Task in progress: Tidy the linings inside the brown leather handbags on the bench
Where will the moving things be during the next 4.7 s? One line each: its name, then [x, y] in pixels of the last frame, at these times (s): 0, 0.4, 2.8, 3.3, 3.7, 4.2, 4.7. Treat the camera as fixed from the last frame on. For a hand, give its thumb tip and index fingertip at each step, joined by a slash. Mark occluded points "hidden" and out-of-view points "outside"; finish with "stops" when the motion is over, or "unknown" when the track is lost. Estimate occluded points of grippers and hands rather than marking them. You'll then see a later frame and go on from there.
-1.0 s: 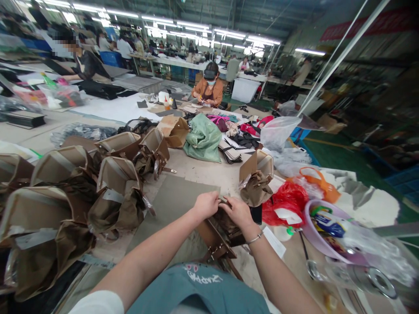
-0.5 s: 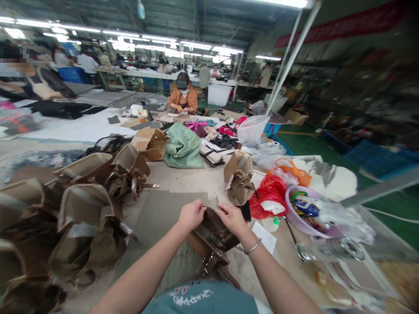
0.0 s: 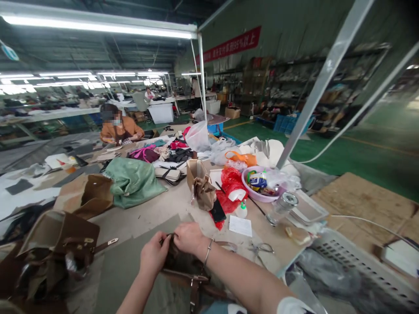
brown leather handbag: [187, 272] [190, 269] hidden [196, 263] [192, 263] [182, 263] [186, 264]
grey-green cloth: hidden hidden [311, 260] [283, 250] [243, 237] [169, 238] [173, 234]
right hand: [175, 236]/[179, 236] [182, 238]/[183, 238] [318, 261]/[314, 263] unknown

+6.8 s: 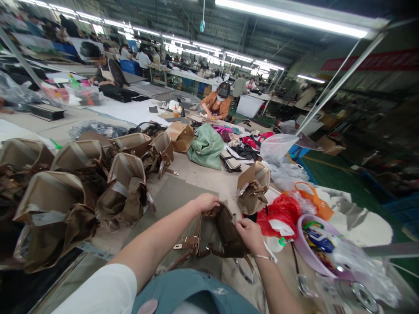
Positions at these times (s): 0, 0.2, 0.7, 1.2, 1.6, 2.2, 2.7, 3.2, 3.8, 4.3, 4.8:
brown leather handbag: [219, 232] [219, 234] [207, 236] [210, 231] [201, 235] [200, 238] [201, 236] stops
grey-green cloth: [236, 222] [245, 258] [244, 253] [259, 255] [272, 257] [252, 248] stops
left hand: [219, 205]/[216, 205] [219, 206]/[217, 205] [210, 210]/[213, 203] [199, 221]/[197, 201] [189, 221]/[193, 201] [201, 208]/[202, 204] [208, 207]/[209, 205] [211, 205]/[209, 206] [209, 205]/[208, 205] [209, 203]/[208, 204] [206, 207]/[208, 199]
right hand: [238, 223]/[235, 227] [248, 248]/[246, 253] [265, 262]/[261, 257] unknown

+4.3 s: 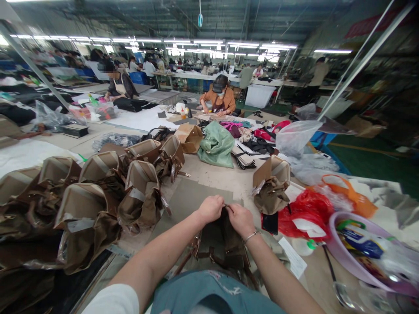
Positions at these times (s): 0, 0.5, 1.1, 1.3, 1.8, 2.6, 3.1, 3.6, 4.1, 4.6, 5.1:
brown leather handbag: [219, 241] [218, 240] [220, 240] [218, 239] [217, 235] [207, 261] [206, 278] [200, 276] stops
left hand: [223, 205]/[221, 206] [219, 210]/[221, 201] [220, 204]/[220, 205] [220, 204]/[220, 205] [216, 208]/[218, 200] [207, 227]/[207, 225] [207, 239]/[209, 237] [202, 241]/[203, 237] [202, 238]/[202, 235] [204, 239]/[208, 236] [211, 238]/[212, 236]
right hand: [228, 208]/[228, 209] [227, 207]/[226, 206] [229, 206]/[227, 206] [229, 205]/[227, 206] [229, 204]/[228, 205] [224, 228]/[225, 230] [220, 239]/[223, 238] [216, 240]/[220, 239] [216, 239]/[221, 238] stops

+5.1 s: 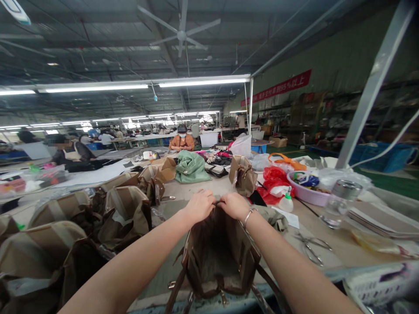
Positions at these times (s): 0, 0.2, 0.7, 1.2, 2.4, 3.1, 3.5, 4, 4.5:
left hand: [213, 206]/[214, 205] [213, 206]/[213, 205] [213, 205]/[213, 207] [212, 204]/[212, 205] [207, 208]/[206, 206] [207, 205]/[206, 205] [207, 209]/[204, 206] [206, 207]/[204, 209] [208, 209]/[207, 209]

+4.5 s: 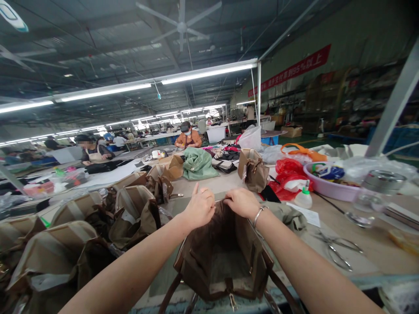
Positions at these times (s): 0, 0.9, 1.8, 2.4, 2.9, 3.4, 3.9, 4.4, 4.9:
brown leather handbag: [225, 250] [224, 249] [225, 249] [227, 250] [227, 249] [231, 250] [229, 250] [232, 250] [233, 250]
right hand: [224, 200]/[227, 202] [225, 200]/[228, 202] [224, 200]/[228, 203] [226, 199]/[229, 201] [225, 199]/[227, 202] [221, 208]/[222, 198] [220, 202]/[224, 203] [223, 208]/[222, 200] [226, 200]/[224, 201]

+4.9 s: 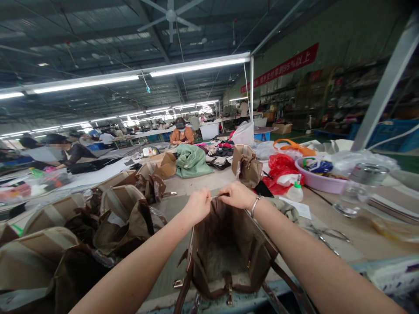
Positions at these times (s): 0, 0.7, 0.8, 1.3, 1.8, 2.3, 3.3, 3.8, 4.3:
brown leather handbag: [228, 249] [231, 247] [231, 247] [231, 247] [228, 246] [228, 246] [224, 244] [223, 245] [215, 244]
left hand: [209, 198]/[209, 201] [215, 199]/[214, 202] [215, 199]/[213, 203] [215, 198]/[213, 206] [211, 191]/[212, 199] [207, 201]/[204, 208] [204, 199]/[199, 205] [204, 204]/[193, 215] [199, 205]/[190, 213]

